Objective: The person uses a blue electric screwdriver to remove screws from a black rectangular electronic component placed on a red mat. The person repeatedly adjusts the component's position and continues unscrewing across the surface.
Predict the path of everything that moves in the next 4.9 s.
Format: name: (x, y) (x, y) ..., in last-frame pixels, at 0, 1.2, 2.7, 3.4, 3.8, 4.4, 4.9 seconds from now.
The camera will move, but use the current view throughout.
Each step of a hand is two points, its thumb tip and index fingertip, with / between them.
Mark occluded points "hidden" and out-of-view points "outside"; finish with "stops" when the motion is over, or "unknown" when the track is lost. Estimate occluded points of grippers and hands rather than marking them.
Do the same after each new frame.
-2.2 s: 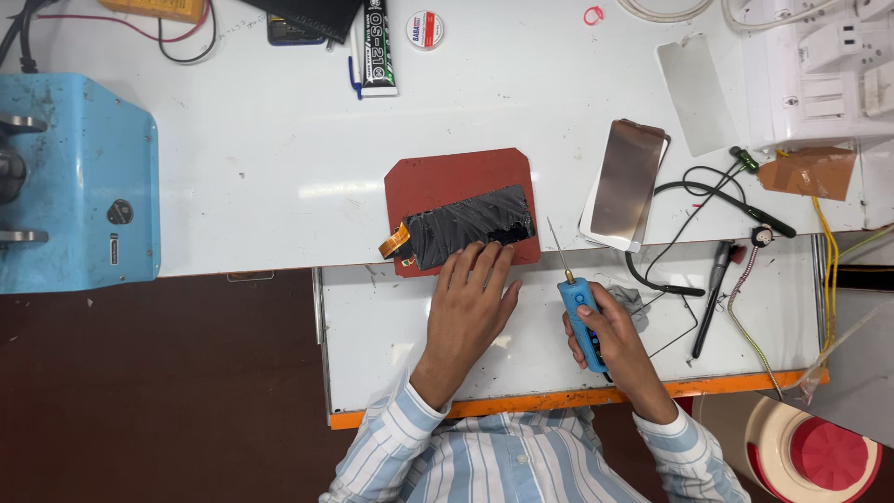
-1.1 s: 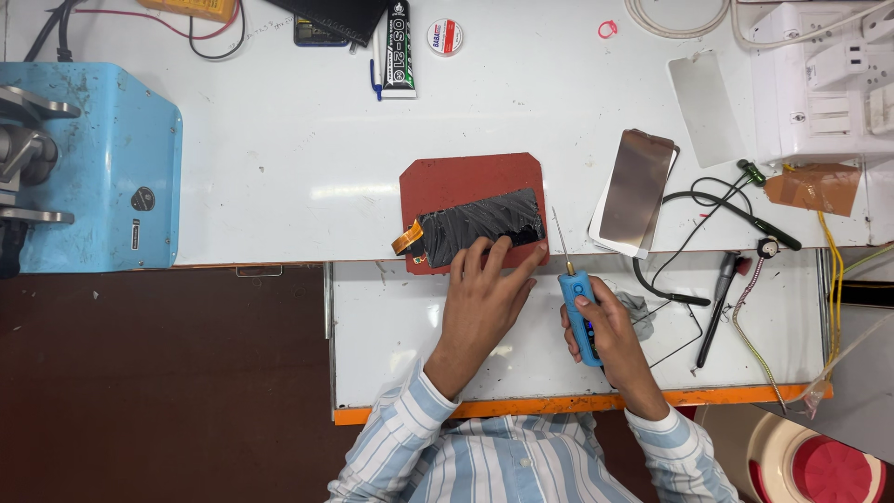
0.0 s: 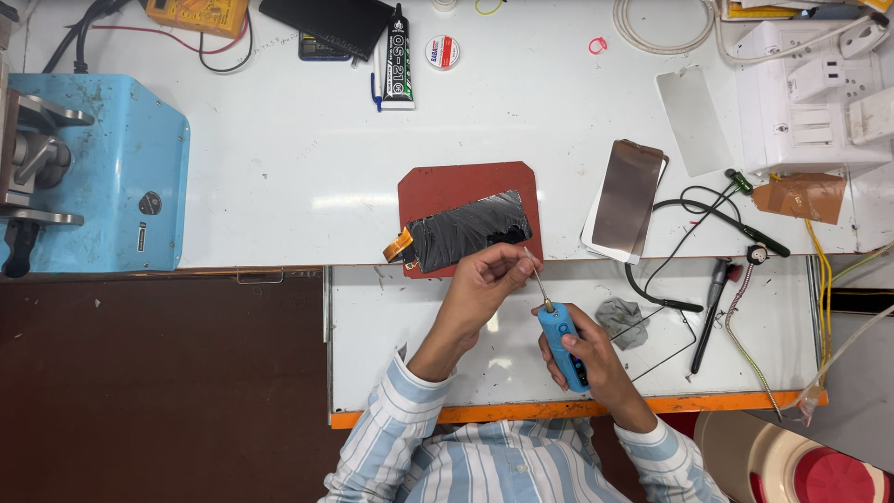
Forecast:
left hand: (533, 265)/(538, 265) (8, 435)/outside (536, 308)/(528, 264) (544, 317)/(537, 264) stops
right hand: (565, 334)/(534, 314) (569, 337)/(552, 332) (568, 318)/(553, 319) (571, 316)/(556, 316) (572, 318)/(558, 316) (575, 316)/(564, 312) (571, 309)/(562, 301)

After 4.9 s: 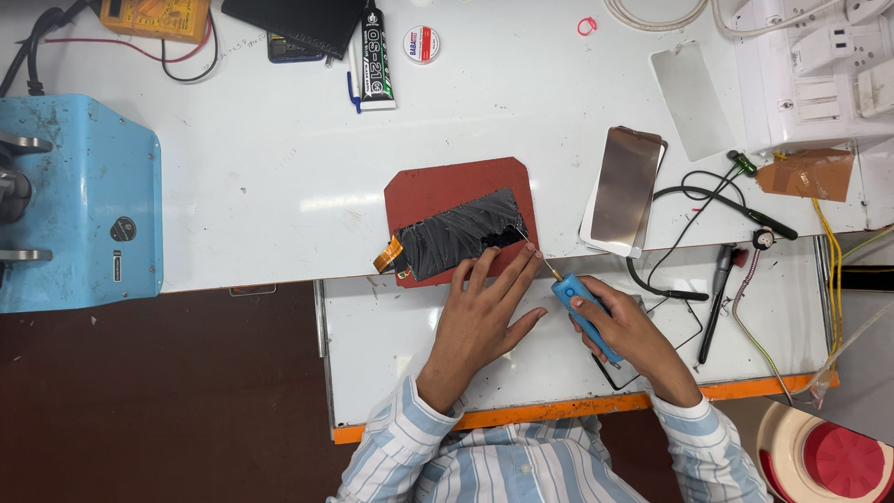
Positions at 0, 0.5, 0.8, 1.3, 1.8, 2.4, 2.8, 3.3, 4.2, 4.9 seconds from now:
left hand: (545, 314)/(536, 258) (550, 312)/(540, 254) (551, 312)/(539, 253) (549, 313)/(540, 256) (547, 311)/(541, 254) (544, 304)/(538, 254) (546, 306)/(537, 255) (548, 302)/(540, 251) (551, 301)/(540, 246) (498, 248)/(496, 218)
right hand: (572, 301)/(562, 292) (571, 296)/(561, 286) (570, 296)/(560, 287) (569, 295)/(559, 289) (569, 291)/(556, 286) (569, 294)/(561, 283) (574, 290)/(570, 284) (576, 284)/(569, 272) (570, 278)/(560, 267) (596, 278)/(582, 274)

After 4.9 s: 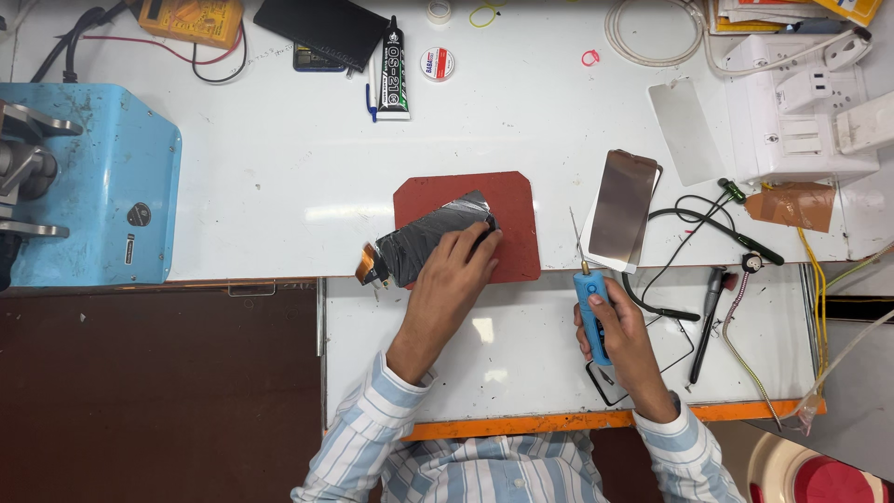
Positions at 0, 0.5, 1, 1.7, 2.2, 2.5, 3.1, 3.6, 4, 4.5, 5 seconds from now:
left hand: (497, 262)/(497, 232) (477, 263)/(461, 196) (476, 289)/(506, 233) (458, 276)/(522, 254) (537, 292)/(541, 278) (496, 328)/(495, 329) (273, 305)/(239, 290) (478, 290)/(469, 263) (471, 301)/(481, 278) (474, 306)/(487, 281) (472, 308)/(496, 283)
right hand: (591, 296)/(578, 293) (586, 298)/(571, 292) (589, 306)/(574, 300) (587, 316)/(571, 306) (577, 354)/(539, 333) (553, 391)/(512, 372) (536, 366)/(519, 360) (545, 352)/(531, 353) (523, 343)/(510, 341) (528, 340)/(515, 348) (523, 344)/(507, 346)

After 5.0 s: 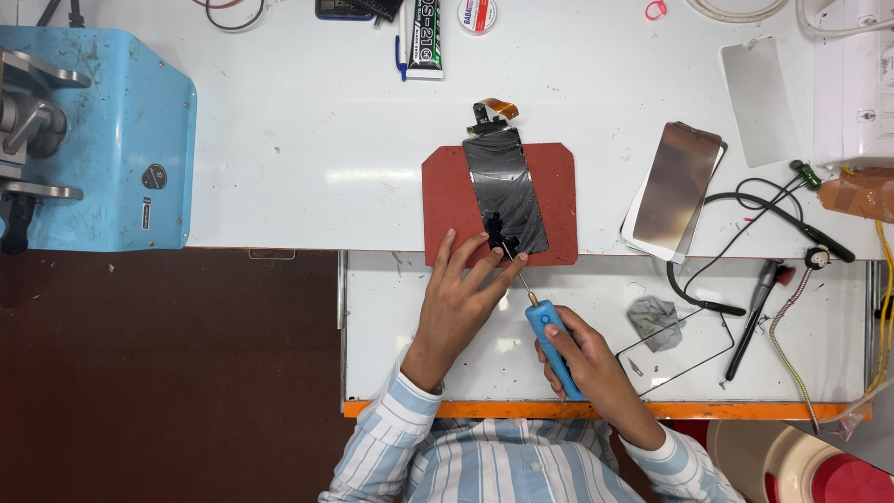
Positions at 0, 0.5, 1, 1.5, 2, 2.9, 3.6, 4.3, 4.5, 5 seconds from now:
left hand: (497, 284)/(524, 260) (507, 288)/(514, 258) (511, 287)/(516, 257) (511, 284)/(518, 255) (511, 284)/(518, 257) (513, 286)/(520, 255) (516, 285)/(522, 253) (506, 283)/(513, 265) (503, 292)/(514, 270) (502, 298)/(513, 271)

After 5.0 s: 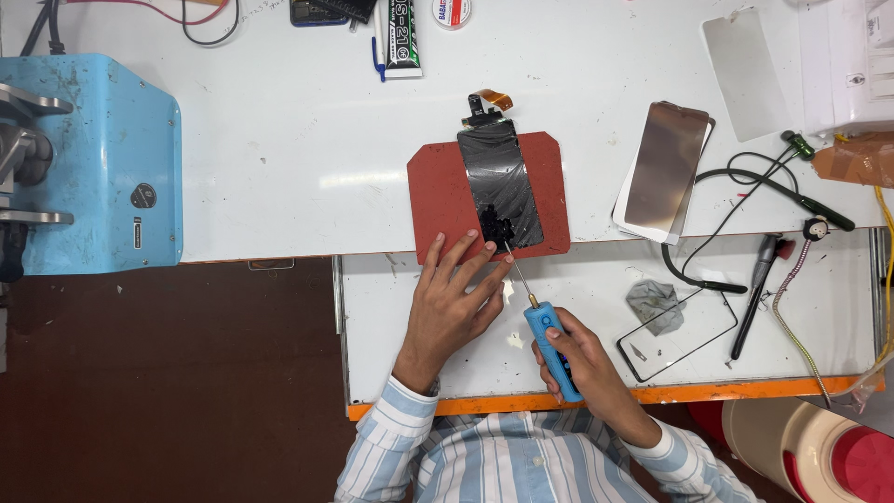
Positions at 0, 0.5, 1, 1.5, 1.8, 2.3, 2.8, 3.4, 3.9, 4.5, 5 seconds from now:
left hand: (502, 291)/(510, 264) (504, 291)/(514, 261) (507, 292)/(517, 259) (509, 291)/(522, 256) (509, 292)/(522, 256) (510, 291)/(522, 255) (510, 287)/(521, 253) (510, 282)/(522, 249) (500, 246)/(499, 222) (500, 254)/(517, 231) (490, 256)/(517, 232)
right hand: (549, 330)/(531, 325) (551, 326)/(530, 313) (550, 325)/(530, 320) (549, 324)/(530, 323) (549, 322)/(529, 322) (553, 318)/(534, 306) (552, 306)/(535, 306) (547, 305)/(530, 302) (566, 302)/(543, 296) (565, 301)/(550, 306) (562, 304)/(542, 301)

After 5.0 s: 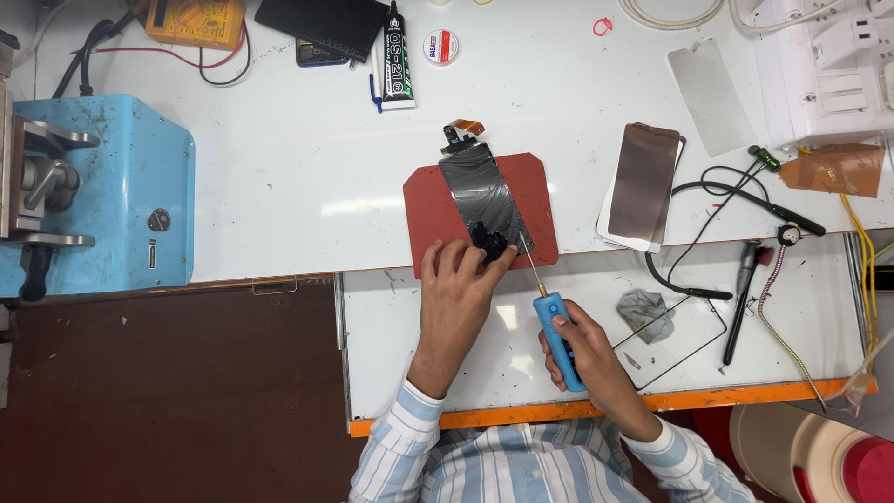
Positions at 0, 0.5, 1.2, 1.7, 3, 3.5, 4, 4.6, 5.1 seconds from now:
left hand: (485, 273)/(510, 249) (493, 274)/(520, 247) (491, 267)/(497, 242) (498, 276)/(523, 249) (461, 299)/(458, 311) (175, 369)/(118, 389) (440, 298)/(433, 289) (340, 306)/(344, 277) (441, 304)/(449, 308)
right hand: (557, 319)/(538, 317) (557, 326)/(543, 330) (553, 317)/(538, 320) (574, 311)/(555, 308) (537, 383)/(510, 354) (568, 346)/(545, 341) (571, 358)/(539, 348) (557, 379)/(537, 371) (552, 391)/(533, 374)

